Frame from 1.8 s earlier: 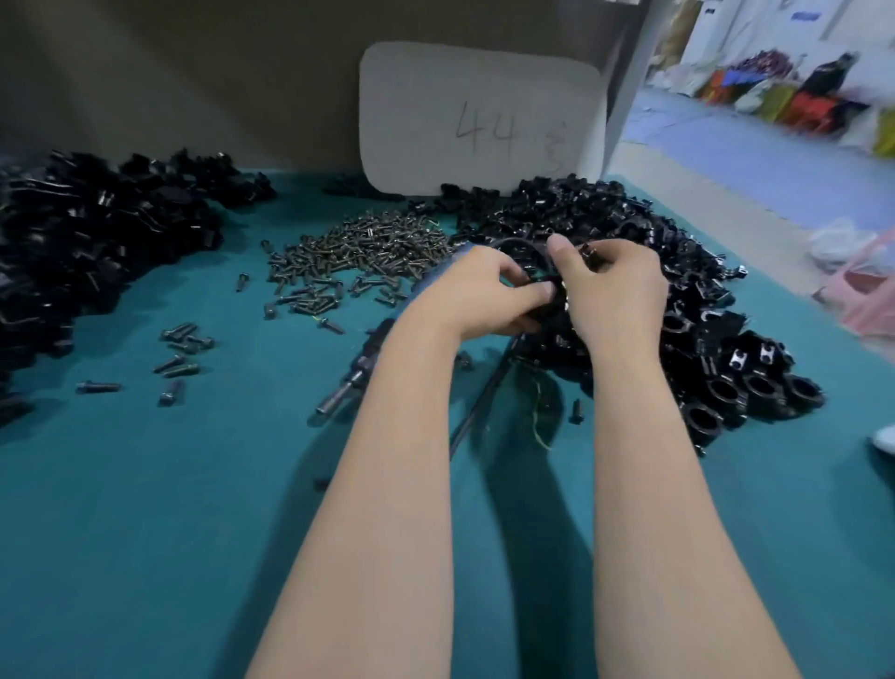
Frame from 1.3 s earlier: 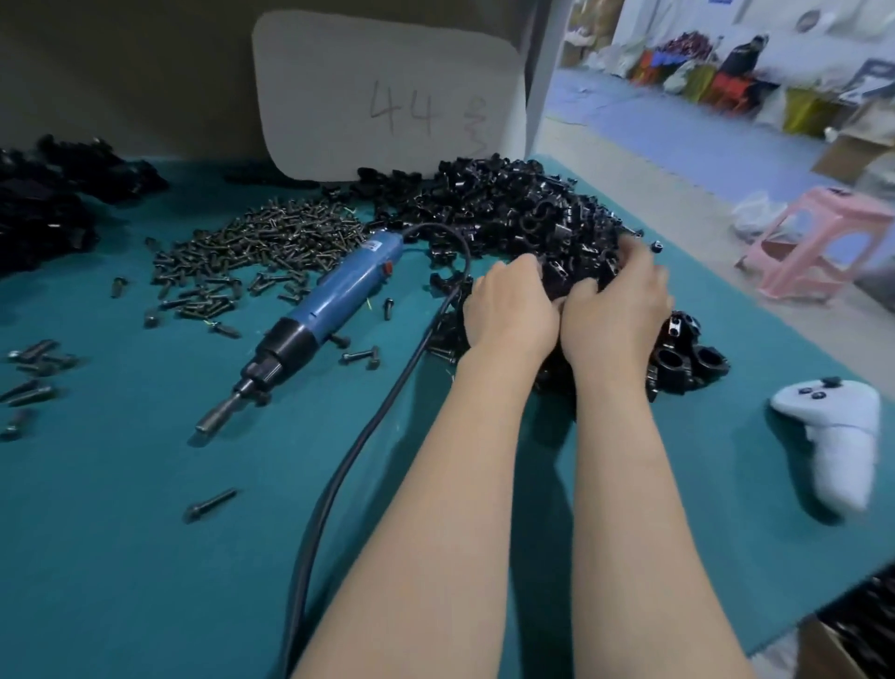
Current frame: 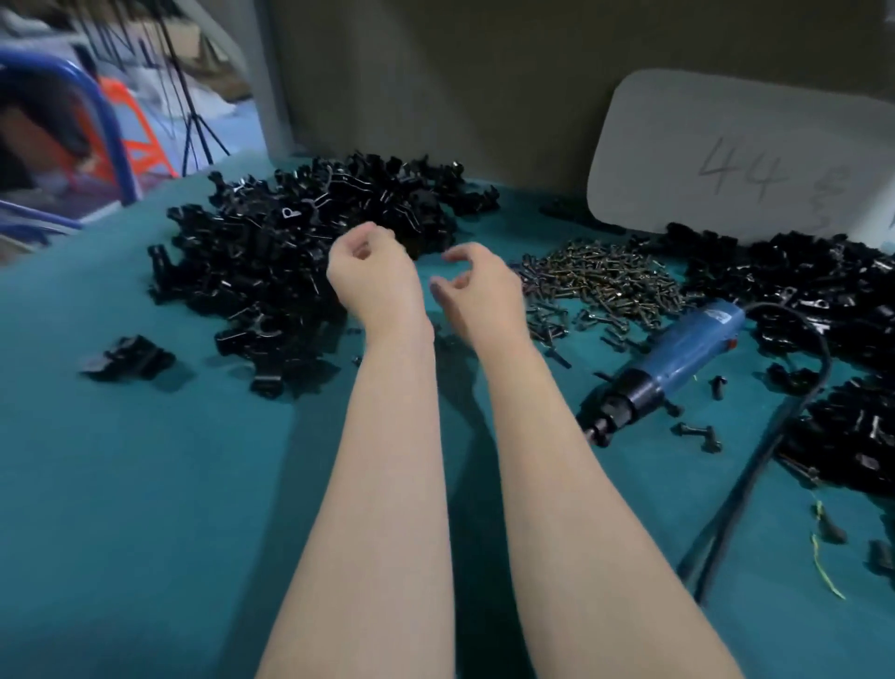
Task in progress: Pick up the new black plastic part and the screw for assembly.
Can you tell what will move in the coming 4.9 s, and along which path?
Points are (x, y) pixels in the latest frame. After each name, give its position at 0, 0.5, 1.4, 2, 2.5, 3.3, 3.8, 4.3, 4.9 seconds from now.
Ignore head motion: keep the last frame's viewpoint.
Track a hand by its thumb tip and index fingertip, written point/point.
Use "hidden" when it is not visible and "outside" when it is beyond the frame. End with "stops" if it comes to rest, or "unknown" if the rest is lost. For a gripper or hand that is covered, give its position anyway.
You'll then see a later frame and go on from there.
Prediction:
black plastic clamp piece: hidden hidden (694, 271) (686, 258) (604, 287) (573, 286) (608, 272) (602, 277) (606, 284)
black plastic clamp half: hidden hidden hidden hidden (653, 311) (622, 289) (621, 276) (610, 274) (611, 280)
left hand: (371, 236)/(379, 226) (312, 213)/(316, 197) (692, 262)/(707, 257) (682, 269)/(701, 261) (613, 300)/(626, 274) (553, 296)/(564, 258) (596, 267)/(619, 266) (614, 281)/(590, 249) (621, 292)/(598, 258)
right hand: (438, 274)/(444, 252) (386, 253)/(384, 253) (735, 341)/(750, 329) (760, 328)/(790, 327) (659, 271)/(638, 292) (635, 281)/(630, 254) (620, 286)/(627, 266) (616, 273)/(610, 271) (616, 277)/(625, 270)

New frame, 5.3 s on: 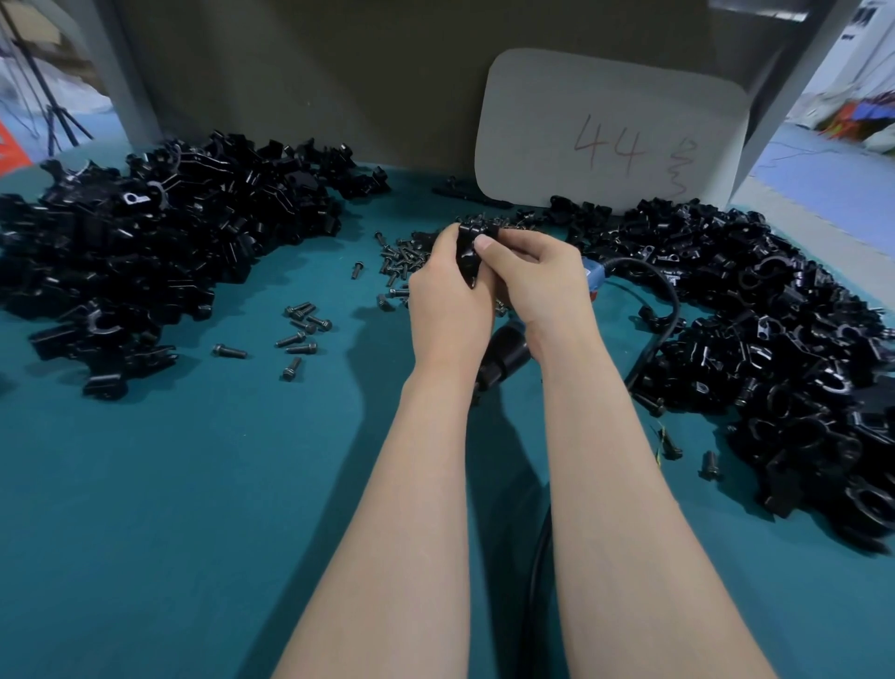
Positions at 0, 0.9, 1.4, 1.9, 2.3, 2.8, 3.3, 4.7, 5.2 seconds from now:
black plastic clamp piece: (468, 252) (433, 267) (422, 270) (453, 255) (458, 257) (445, 264) (453, 268) (452, 271) (459, 267)
black plastic clamp half: (473, 249) (439, 274) (434, 278) (455, 258) (460, 260) (448, 268) (454, 272) (453, 273) (460, 270)
left hand: (483, 252)/(464, 226) (436, 255)/(440, 268) (438, 260)/(433, 267) (460, 256)/(440, 238) (470, 261)/(444, 229) (464, 255)/(449, 254) (471, 259)/(454, 256) (459, 264)/(450, 270) (468, 261)/(450, 255)
right hand: (476, 240)/(479, 232) (497, 314)/(495, 299) (503, 290)/(499, 287) (449, 237)/(455, 245) (459, 240)/(467, 235) (485, 236)/(490, 222) (477, 245)/(469, 240) (467, 245)/(474, 259) (478, 238)/(480, 278)

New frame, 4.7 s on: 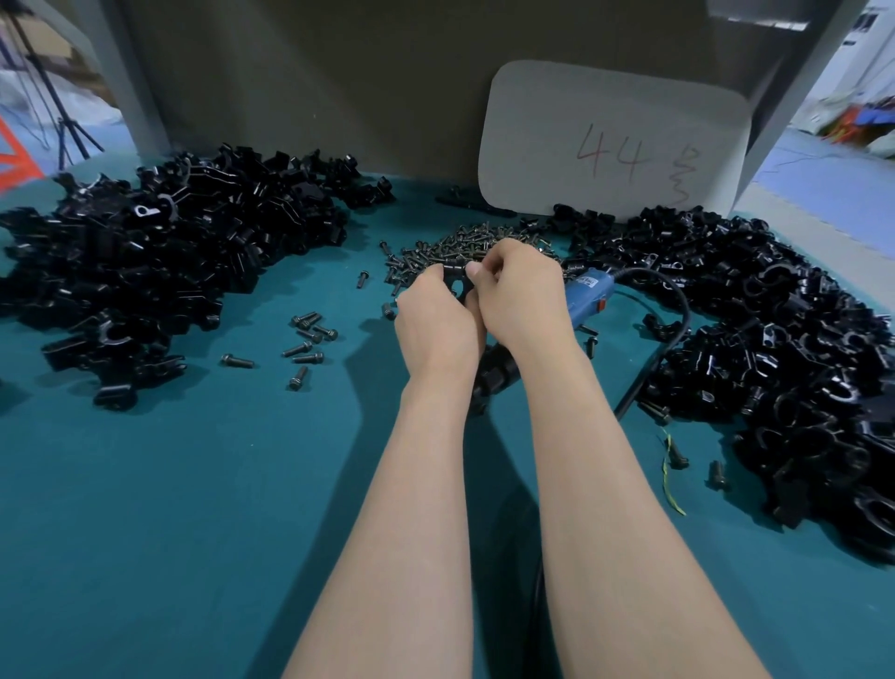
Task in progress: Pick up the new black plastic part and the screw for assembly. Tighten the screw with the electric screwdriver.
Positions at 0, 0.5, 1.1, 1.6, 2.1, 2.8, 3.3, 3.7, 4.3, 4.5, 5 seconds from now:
blue electric screwdriver: (576, 304) (576, 304) (576, 304) (576, 304) (576, 304) (576, 304) (576, 304) (534, 334) (563, 252) (568, 254) (598, 268)
black plastic clamp piece: (456, 280) (463, 277) (428, 275) (436, 262) (433, 258) (422, 262) (418, 257) (418, 265) (412, 279) (400, 286) (411, 290)
black plastic clamp half: (457, 283) (465, 280) (431, 280) (446, 270) (437, 261) (426, 264) (422, 260) (431, 276) (425, 285) (401, 290) (413, 292)
small metal screw: hidden hidden hidden (480, 254) (467, 272) hidden hidden hidden hidden hidden hidden
left hand: (463, 273)/(454, 279) (473, 270)/(454, 264) (431, 258)/(435, 261) (446, 252)/(447, 256) (462, 258)/(451, 251) (449, 256)/(443, 255) (444, 251)/(430, 246) (437, 254)/(439, 263) (427, 271)/(422, 276) (421, 285)/(412, 278) (427, 286)/(420, 298)
right hand: (472, 255)/(478, 268) (482, 248)/(485, 288) (506, 319)/(502, 316) (487, 254)/(474, 247) (477, 270)/(476, 267) (463, 251)/(463, 281) (452, 267)/(454, 272) (508, 289)/(563, 286) (564, 238)/(574, 244) (571, 231)/(582, 230) (651, 214)/(625, 246)

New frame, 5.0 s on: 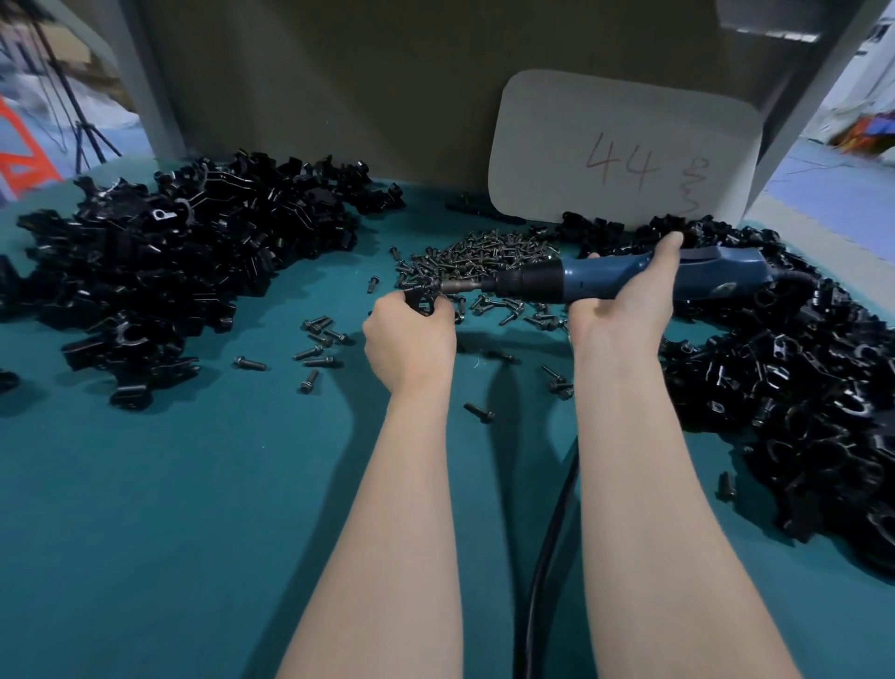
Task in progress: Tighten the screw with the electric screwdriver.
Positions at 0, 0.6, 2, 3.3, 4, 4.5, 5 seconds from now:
blue electric screwdriver: (608, 277) (622, 274) (628, 208) (645, 231) (634, 232) (630, 232) (633, 247)
black plastic clamp piece: (421, 295) (425, 297) (426, 304) (435, 311) (425, 311) (427, 310) (421, 305)
left hand: (437, 292)/(430, 304) (439, 295)/(419, 303) (445, 306)/(420, 325) (453, 320)/(428, 335) (445, 318)/(421, 339) (441, 320)/(421, 340) (437, 311)/(408, 317)
right hand: (662, 224)/(635, 255) (675, 226)/(650, 255) (653, 172)/(635, 171) (695, 191)/(679, 190) (683, 189)/(672, 186) (681, 194)/(660, 190) (674, 198)/(662, 200)

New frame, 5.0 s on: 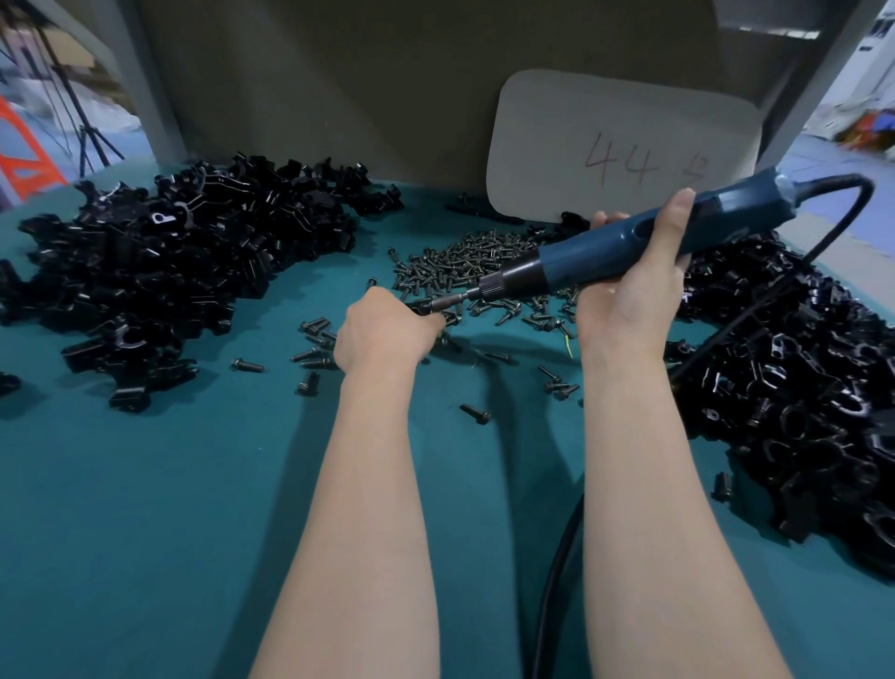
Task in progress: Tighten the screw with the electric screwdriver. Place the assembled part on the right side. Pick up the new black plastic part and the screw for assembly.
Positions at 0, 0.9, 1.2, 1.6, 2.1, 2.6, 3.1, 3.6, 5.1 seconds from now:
blue electric screwdriver: (622, 248) (558, 293) (521, 335) (513, 358) stops
black plastic clamp piece: (418, 307) (392, 262) (406, 270) (425, 281) (376, 278) (379, 257) (410, 262) (432, 268) (447, 283)
black plastic clamp half: hidden (395, 266) (409, 274) (428, 283) (379, 281) (389, 263) (419, 264) (440, 276) (450, 287)
small metal screw: hidden hidden hidden hidden hidden hidden hidden (466, 269) (501, 256)
left hand: (433, 312)/(405, 318) (408, 253)/(376, 235) (431, 259)/(411, 255) (436, 278)/(421, 267) (394, 265)/(390, 273) (383, 238)/(390, 249) (414, 243)/(422, 249) (435, 251)/(441, 264) (465, 268)/(457, 278)
right hand: (667, 198)/(656, 200) (574, 216)/(626, 259) (507, 291)/(580, 268) (455, 250)/(460, 268) (442, 271)/(435, 269) (435, 307)/(426, 294) (436, 317)/(443, 300) (461, 269)/(453, 257) (516, 243)/(508, 241)

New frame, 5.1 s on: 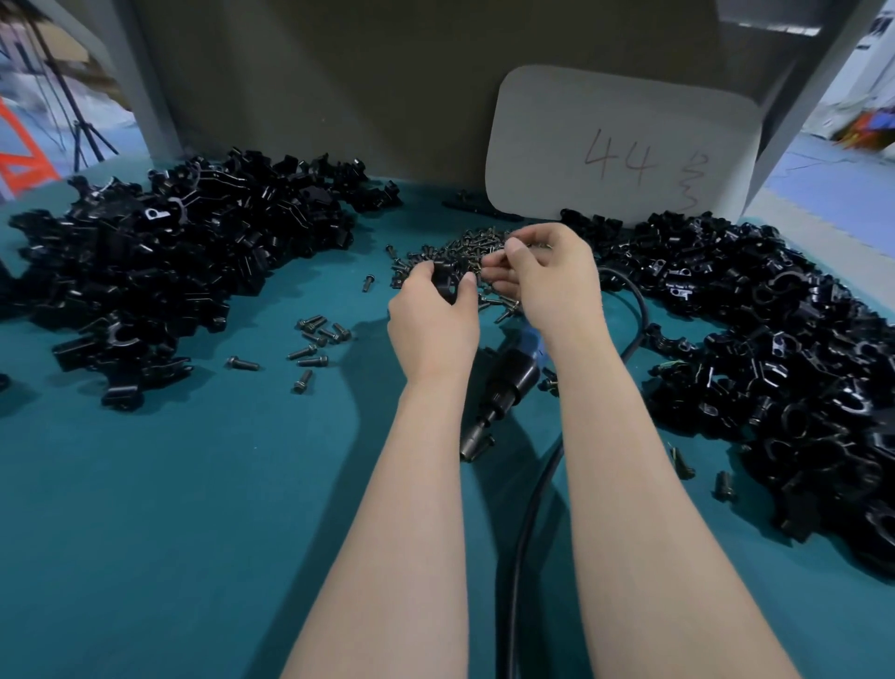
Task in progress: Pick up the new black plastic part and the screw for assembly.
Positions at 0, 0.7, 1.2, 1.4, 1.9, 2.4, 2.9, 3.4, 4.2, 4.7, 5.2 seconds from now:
black plastic clamp piece: (446, 280) (458, 280) (456, 275) (452, 273) (456, 272) (452, 274) (456, 275) (423, 277) (416, 270) stops
black plastic clamp half: (449, 284) (460, 283) (458, 278) (454, 275) (458, 275) (453, 276) (458, 278) (436, 284) (425, 278) (436, 274) (422, 267)
small metal screw: (501, 253) (472, 265) (463, 266) (458, 261) (460, 261) (457, 265) (463, 267) hidden hidden hidden hidden
small metal screw: hidden hidden hidden hidden hidden hidden hidden hidden (466, 262) (452, 261) (455, 277)
left hand: (464, 265)/(456, 275) (482, 265)/(458, 279) (467, 269)/(451, 275) (461, 261)/(449, 276) (458, 270)/(450, 273) (462, 265)/(451, 280) (467, 272)/(454, 289) (433, 261)/(436, 279) (419, 254)/(426, 267) (428, 252)/(429, 262) (440, 257)/(430, 256)
right hand: (516, 240)/(507, 238) (481, 259)/(482, 256) (471, 256)/(475, 262) (465, 249)/(469, 257) (475, 242)/(479, 252) (469, 258)/(473, 271) (476, 249)/(478, 262) (469, 297)/(465, 296) (474, 259)/(466, 251) (456, 261)/(455, 252) (459, 276)/(457, 272)

